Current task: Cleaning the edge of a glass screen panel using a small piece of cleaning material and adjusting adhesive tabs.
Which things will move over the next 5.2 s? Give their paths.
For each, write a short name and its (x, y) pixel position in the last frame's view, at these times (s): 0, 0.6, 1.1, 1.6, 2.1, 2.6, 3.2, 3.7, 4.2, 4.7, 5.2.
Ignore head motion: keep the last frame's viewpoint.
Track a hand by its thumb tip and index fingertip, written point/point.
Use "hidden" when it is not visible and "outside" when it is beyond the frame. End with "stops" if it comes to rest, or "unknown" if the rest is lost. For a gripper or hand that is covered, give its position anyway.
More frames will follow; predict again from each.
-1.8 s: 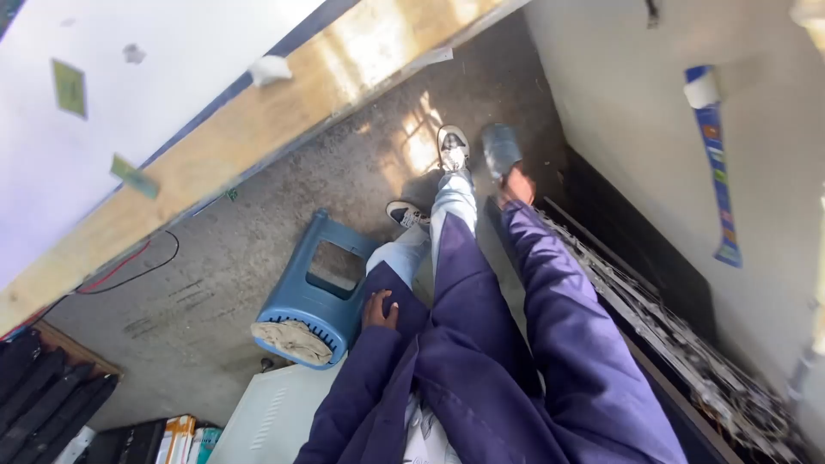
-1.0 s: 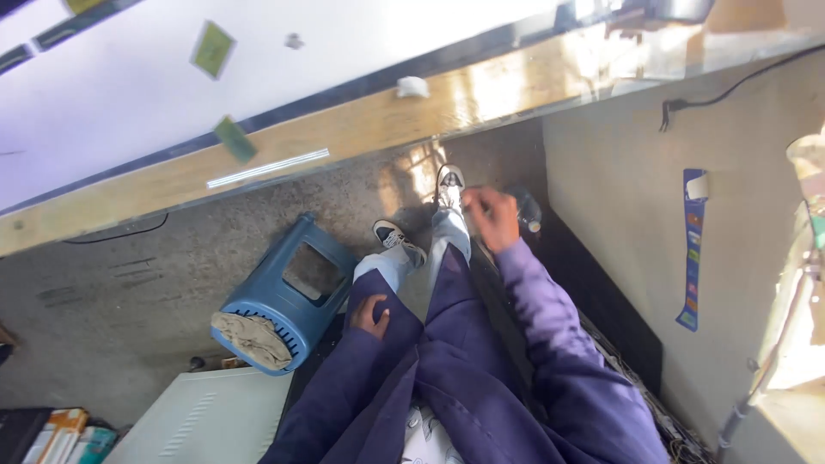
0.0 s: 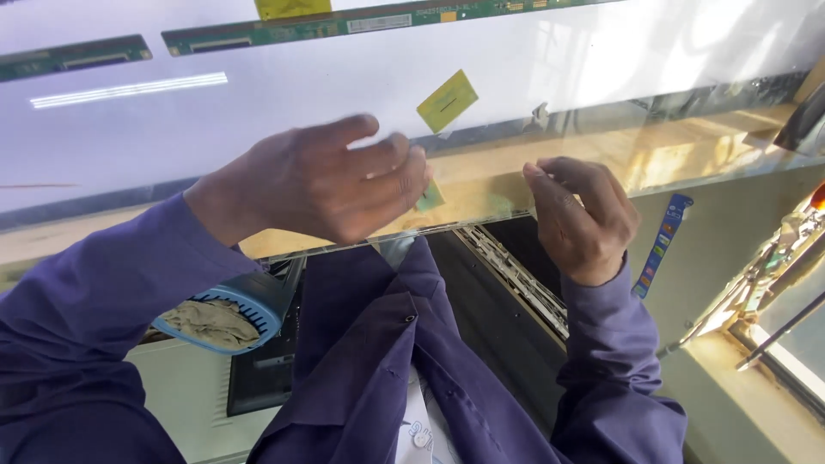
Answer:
small white cotton wad: hidden (544, 200) (573, 196) (600, 193) (574, 162) (570, 167) (565, 168) (561, 167) (560, 168) (559, 158) (566, 148)
yellow-green film tab: (446, 101) (446, 101) (451, 137) (477, 103) (449, 66) (445, 89) (431, 106) (412, 89) (395, 86) (406, 58) (415, 36)
left hand: (415, 156)/(418, 161) (429, 132)/(451, 131) (399, 136)/(421, 138) (441, 118)/(457, 123) (422, 105)/(441, 99) (436, 117)/(436, 83) (430, 112)/(425, 110) (428, 116)/(417, 115) (416, 117)/(409, 111) (403, 82)/(419, 87) (409, 63)/(417, 69)
right hand: (536, 169)/(529, 169) (539, 196)/(537, 193) outside (603, 200)/(605, 202) (580, 175)/(583, 175) (577, 180)/(579, 178) (573, 177)/(575, 179) (574, 178)/(575, 178) (573, 179)/(575, 177) (570, 172)/(574, 169) (579, 165)/(582, 156)

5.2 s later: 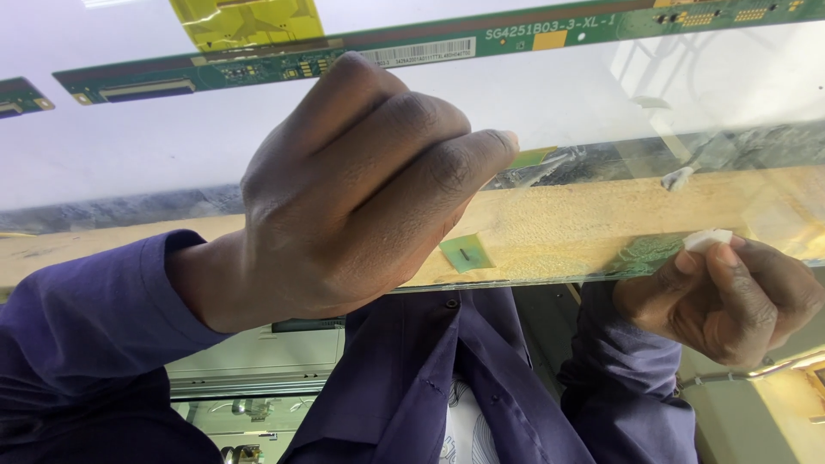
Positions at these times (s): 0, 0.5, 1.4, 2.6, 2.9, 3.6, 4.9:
small white cotton wad: (706, 240) (706, 236) (713, 221) (699, 212) (710, 217) outside (549, 321)
yellow-green film tab: (526, 159) (513, 140) (508, 134) (506, 129) (521, 147) (463, 177) (470, 149)
left hand: (490, 126)/(505, 151) (455, 126)/(509, 141) (468, 133)/(474, 149) (482, 143)/(487, 147) (490, 162)/(517, 152) (446, 182)/(468, 190) (508, 244)/(510, 247)
right hand: (709, 246)/(721, 240) (708, 242)/(720, 236) (713, 227)/(726, 224) (693, 209)/(726, 205) (714, 204)/(722, 221) outside (541, 331)/(555, 325)

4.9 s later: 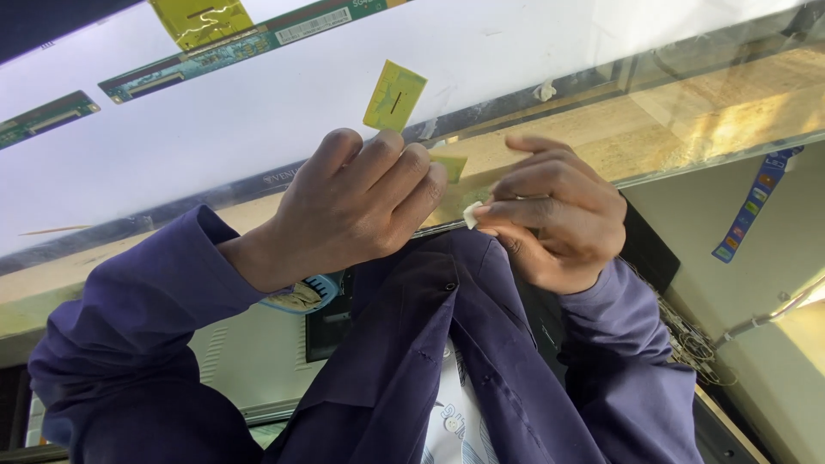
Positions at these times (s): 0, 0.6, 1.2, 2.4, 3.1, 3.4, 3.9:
small white cotton wad: (472, 214) (584, 146) (577, 158) (580, 156) (585, 148) (576, 139) (560, 129)
yellow-green film tab: (446, 168) (476, 145) (486, 122) (467, 92) (473, 81) (476, 76) (483, 77)
left hand: (426, 155)/(426, 155) (447, 135)/(477, 103) (472, 113)/(445, 120) (469, 77)/(441, 55) (446, 67)/(461, 85) (446, 63)/(469, 66) (443, 68)/(459, 79)
right hand: (467, 224)/(478, 217) (587, 153)/(597, 144) (579, 159)/(588, 156) (581, 159)/(593, 159) (585, 154)/(605, 152) (580, 146)/(593, 143) (563, 121)/(562, 131)

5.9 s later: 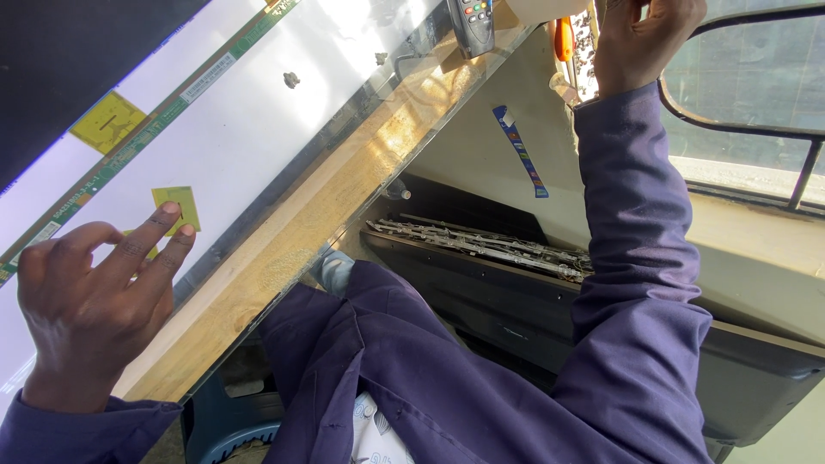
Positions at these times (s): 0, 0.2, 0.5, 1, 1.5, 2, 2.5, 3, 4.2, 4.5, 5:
small white cotton wad: hidden hidden hidden hidden (511, 140) (372, 248) (163, 242) (157, 235) (178, 235) (168, 231) (165, 236)
yellow-green film tab: (177, 210) (174, 208) (175, 210) (170, 212) (170, 228) (155, 213) (101, 223) (79, 215) stops
left hand: (149, 239)/(168, 231) (147, 239)/(168, 228) (148, 241)/(169, 230) (137, 241)/(165, 233) (138, 246)/(167, 239) (138, 243)/(152, 241) (79, 242)/(76, 254) (59, 228)/(57, 262) (64, 233)/(64, 268) (56, 229)/(58, 267) (57, 227)/(64, 249)
right hand: outside outside outside outside/(616, 5) (515, 142)/(515, 144) (366, 236)/(373, 247) (171, 238)/(161, 247) (171, 227)/(148, 242) (194, 224)/(170, 241) (191, 229)/(159, 242) (185, 229)/(165, 244)

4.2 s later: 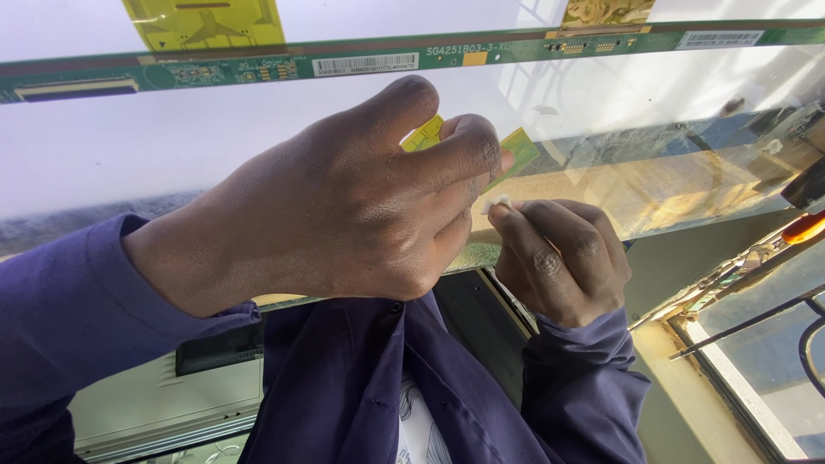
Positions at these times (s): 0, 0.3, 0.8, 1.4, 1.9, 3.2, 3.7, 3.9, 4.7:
small white cotton wad: (499, 202) (497, 194) (492, 197) (496, 189) (505, 192) (508, 186) (514, 180) (510, 174) (528, 169)
left hand: (468, 153)/(433, 184) (475, 151)/(436, 182) (473, 146)/(452, 168) (473, 141)/(456, 158) (467, 144)/(459, 156) (471, 139)/(467, 135) (468, 137)/(475, 131) (475, 136)/(470, 128) (477, 134)/(495, 126)
right hand: (513, 199)/(499, 209) (511, 203)/(492, 204) (509, 202)/(496, 210) (505, 190)/(494, 197) (509, 185)/(500, 200) (516, 181)/(509, 188) (523, 179)/(516, 190) (516, 177)/(512, 185) (528, 164)/(527, 176)

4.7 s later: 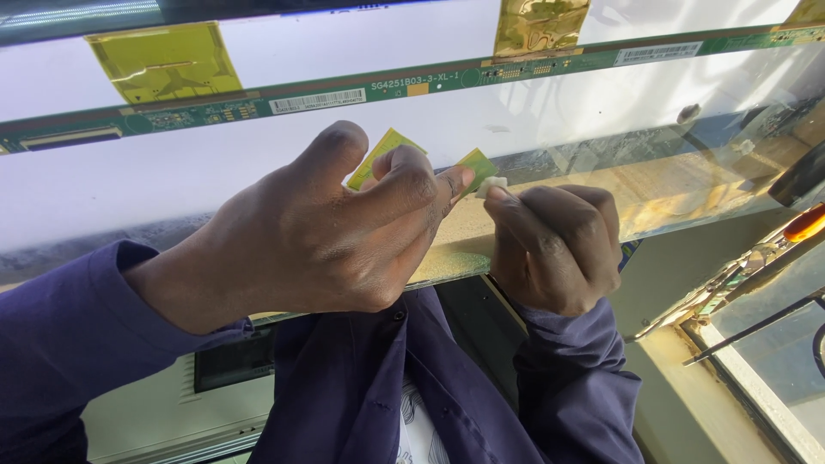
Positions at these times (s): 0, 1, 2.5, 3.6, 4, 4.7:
small white cotton wad: (491, 186) (501, 172) (470, 253) (482, 234) (460, 218) (437, 220)
yellow-green film tab: (473, 169) (475, 170) hidden (421, 214) (425, 214) (421, 199)
left hand: (436, 157)/(452, 149) (434, 157)/(449, 147) (427, 232)/(458, 238) (419, 239)/(428, 235) (390, 213)/(410, 219) (384, 188)/(384, 209)
right hand: (493, 180)/(490, 192) (505, 175)/(498, 187) (487, 254)/(494, 250) (488, 237)/(496, 243) (462, 214)/(468, 225) (448, 220)/(442, 230)

